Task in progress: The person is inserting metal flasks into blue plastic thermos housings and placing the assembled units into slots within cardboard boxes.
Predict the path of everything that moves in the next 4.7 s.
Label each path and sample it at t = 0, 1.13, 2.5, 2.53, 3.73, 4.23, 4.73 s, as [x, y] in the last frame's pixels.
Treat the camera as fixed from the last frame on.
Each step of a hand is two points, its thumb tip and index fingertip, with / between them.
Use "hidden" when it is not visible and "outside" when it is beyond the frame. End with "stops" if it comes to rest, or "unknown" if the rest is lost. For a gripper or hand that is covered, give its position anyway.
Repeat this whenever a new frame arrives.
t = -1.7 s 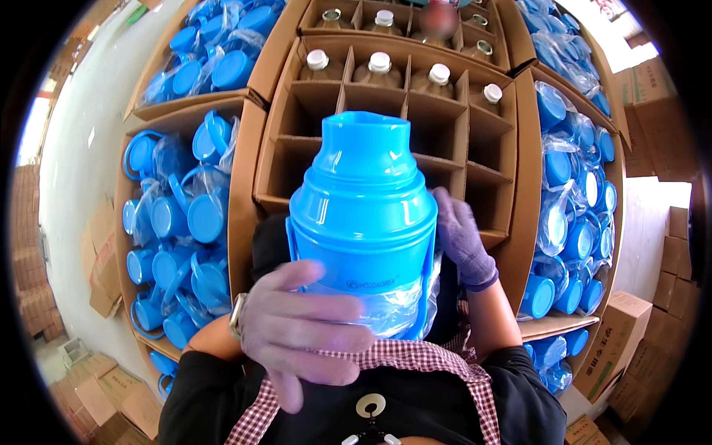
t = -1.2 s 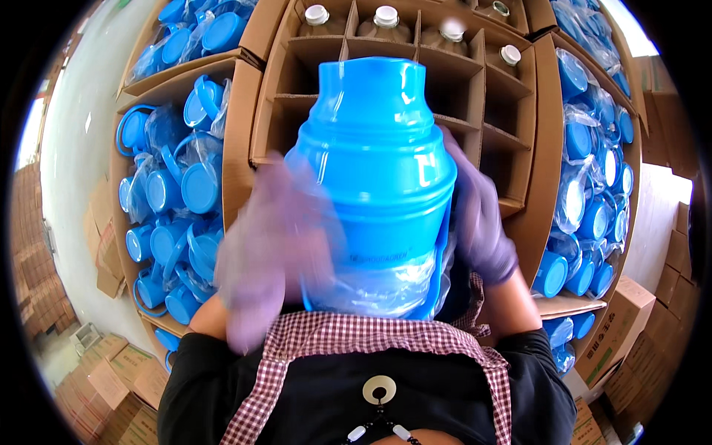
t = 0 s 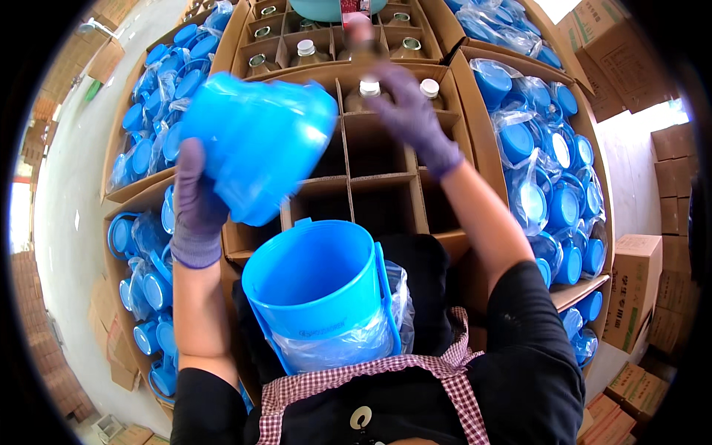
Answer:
blue thermos housing body: [323, 300] [323, 300] [336, 331] [336, 334] [344, 318] [348, 400] [386, 413]
blue thermos shoulder top: [260, 142] [140, 265] [298, 232] [297, 234] [324, 206] [390, 371] [460, 387]
clear plastic bag: [345, 339] [345, 339] [345, 339] [345, 339] [347, 357] [341, 409] [362, 417]
left hand: [182, 143]/[230, 114] [107, 222]/[145, 161] [222, 215]/[293, 162] [221, 217]/[293, 165] [243, 241]/[291, 197] [296, 385]/[268, 313] outside/[348, 381]

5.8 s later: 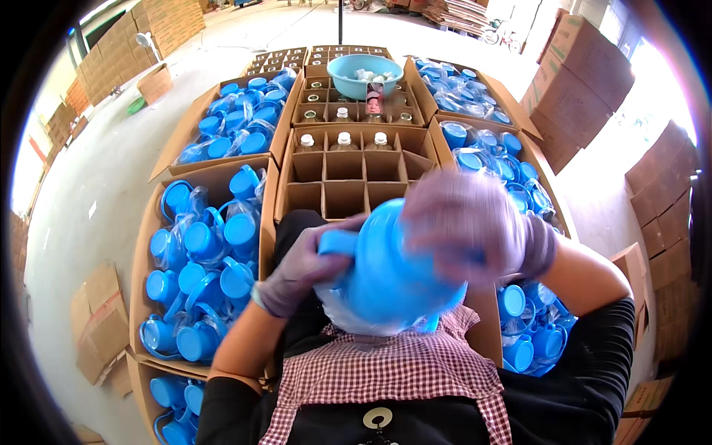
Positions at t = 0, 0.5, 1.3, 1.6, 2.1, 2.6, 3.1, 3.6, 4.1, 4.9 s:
blue thermos housing body: [373, 291] [381, 263] [357, 305] [375, 283] [263, 214] [298, 225] [298, 209] [300, 214] [287, 226] [260, 207]
blue thermos shoulder top: [417, 245] [430, 205] [387, 266] [401, 217] [156, 185] [173, 187] [168, 190] [158, 188] [174, 166] [374, 221]
clear plastic bag: [362, 317] [356, 279] [370, 299] [375, 306] [309, 203] [340, 223] [334, 204] [339, 212] [325, 242] [230, 206]
left hand: [364, 280]/[370, 220] [408, 284]/[380, 219] [342, 305]/[346, 232] [349, 262]/[336, 222] [239, 261]/[205, 219] [206, 263]/[216, 219] [194, 252]/[217, 209] [186, 258]/[210, 214] [183, 246]/[199, 219] [361, 248]/[333, 185]
right hand: [436, 263]/[410, 238] [429, 192]/[421, 170] [404, 288]/[383, 243] [406, 215]/[392, 166] [381, 242]/[382, 221] [404, 260]/[403, 253] [387, 223]/[389, 200] [388, 212]/[374, 190] [400, 219]/[386, 213] [397, 267]/[398, 185]

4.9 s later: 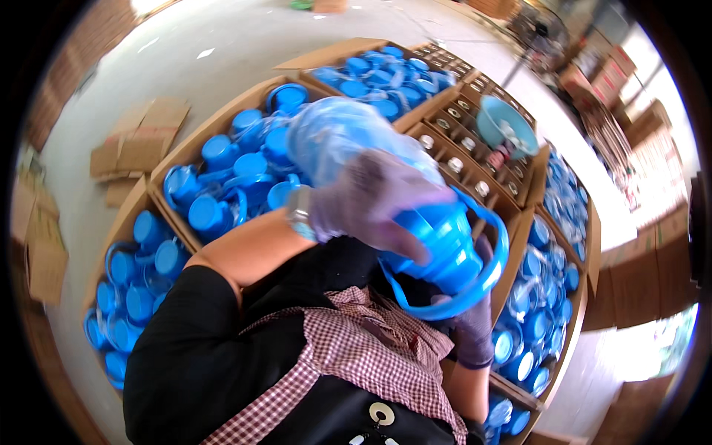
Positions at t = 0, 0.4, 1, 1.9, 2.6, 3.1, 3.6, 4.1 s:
blue thermos housing body: [362, 161] [394, 160] [357, 91] [314, 131] stops
blue thermos shoulder top: [439, 247] [439, 239] [424, 104] [311, 113] [314, 121] stops
blue thermos housing body: hidden [280, 160] [278, 153] [274, 144] [283, 154] stops
clear plastic bag: [345, 139] [406, 181] [381, 115] [319, 143] [313, 146] stops
left hand: [427, 258]/[443, 193] [476, 312]/[496, 291] [328, 142]/[318, 144] [311, 165]/[311, 148] [272, 164]/[284, 132] [273, 163]/[283, 128] [269, 146]/[269, 135] [284, 147]/[261, 149]
right hand: [433, 295]/[479, 235] [445, 267]/[456, 251] [408, 109]/[426, 84] [317, 109]/[299, 104] [302, 181]/[297, 168] [309, 180]/[306, 172] [306, 181]/[303, 176] [307, 182]/[305, 178]

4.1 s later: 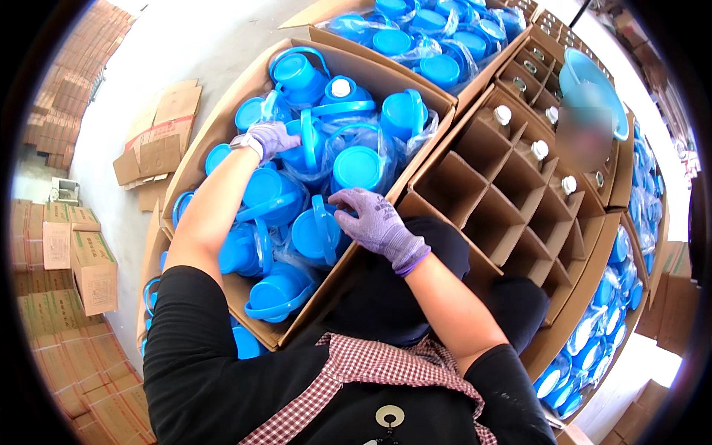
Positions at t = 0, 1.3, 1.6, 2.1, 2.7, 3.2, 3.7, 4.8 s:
blue thermos housing body: [308, 167] [308, 167] [308, 167] [308, 167] [304, 171] outside [455, 393] [515, 322]
blue thermos shoulder top: hidden [300, 149] [300, 149] [300, 149] [279, 100] hidden [538, 315] [570, 266]
blue thermos cup lid: [296, 142] [279, 133] [323, 68] [341, 87] stops
clear plastic bag: hidden hidden [309, 177] [309, 177] [279, 103] hidden [491, 417] [472, 351]
left hand: [307, 140]/[280, 142] [284, 111]/[254, 107] [327, 74]/[299, 39] [312, 122]/[292, 129] [247, 104]/[250, 94] unknown
right hand: [339, 213]/[336, 202] [334, 218]/[331, 207] [330, 218]/[328, 207] [333, 218]/[330, 206] [370, 203]/[366, 185] [591, 380]/[605, 379] [568, 351]/[572, 322] [560, 297]/[558, 268]

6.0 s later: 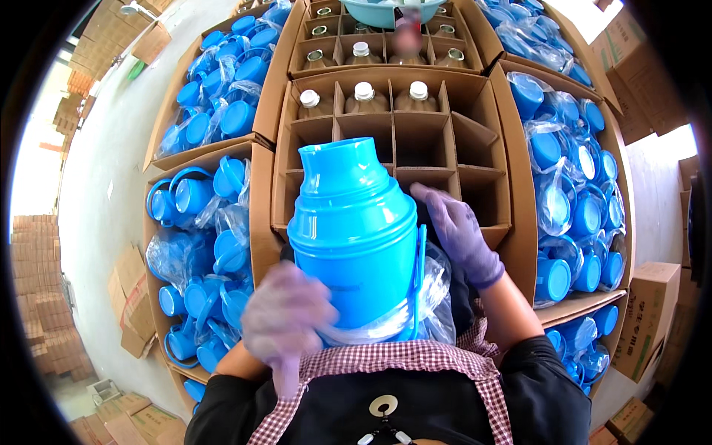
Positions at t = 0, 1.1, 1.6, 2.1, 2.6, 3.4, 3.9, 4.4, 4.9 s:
blue thermos shoulder top: [349, 200] [355, 190] [350, 189] [210, 114] [218, 211] [325, 109] [352, 185] [346, 200] [344, 192]
silver flask with white stopper: [416, 100] [417, 98] [411, 99] [419, 48] [360, 107] [346, 208] [338, 183] [329, 153] [333, 141]
clear plastic bag: [400, 320] [400, 320] [400, 320] [400, 320] [400, 320] [400, 320] [400, 320] [400, 320] [362, 336]
left hand: [288, 305]/[301, 284] [368, 165]/[340, 148] [265, 156]/[349, 124] [174, 138]/[164, 109] [228, 202]/[274, 146] [264, 90]/[315, 77] [310, 158]/[362, 136] [310, 182]/[341, 156] [323, 181]/[344, 179]
right hand: [425, 217]/[410, 180] [416, 95]/[426, 74] [410, 102]/[421, 78] outside unknown

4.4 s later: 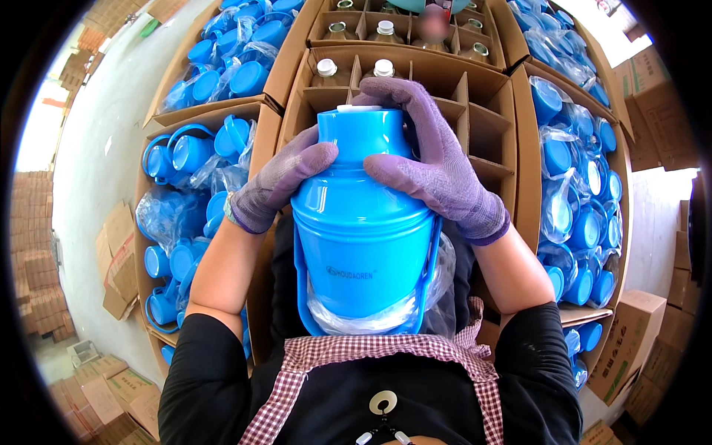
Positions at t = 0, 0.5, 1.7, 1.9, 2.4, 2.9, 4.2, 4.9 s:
blue thermos housing body: [363, 273] [356, 264] [383, 407] outside [377, 399] [387, 387] [320, 341] [313, 312]
blue thermos shoulder top: [363, 169] [353, 164] [460, 406] outside [464, 432] [489, 401] [99, 302] [94, 328]
clear plastic bag: [378, 316] [354, 317] [372, 371] [319, 389] [359, 361] [355, 319] [399, 345] [338, 282]
left hand: [333, 141]/[361, 124] [337, 148]/[356, 151] [382, 428]/[378, 334] outside/[349, 390] [390, 426]/[413, 357] [396, 413]/[395, 341] [145, 364]/[153, 323] [141, 346]/[153, 286]
right hand: [367, 173]/[370, 83] [347, 274]/[362, 148] [476, 405]/[500, 360] outside [493, 435]/[490, 427] [504, 393]/[545, 359] [516, 371]/[525, 361] [387, 344]/[395, 308]

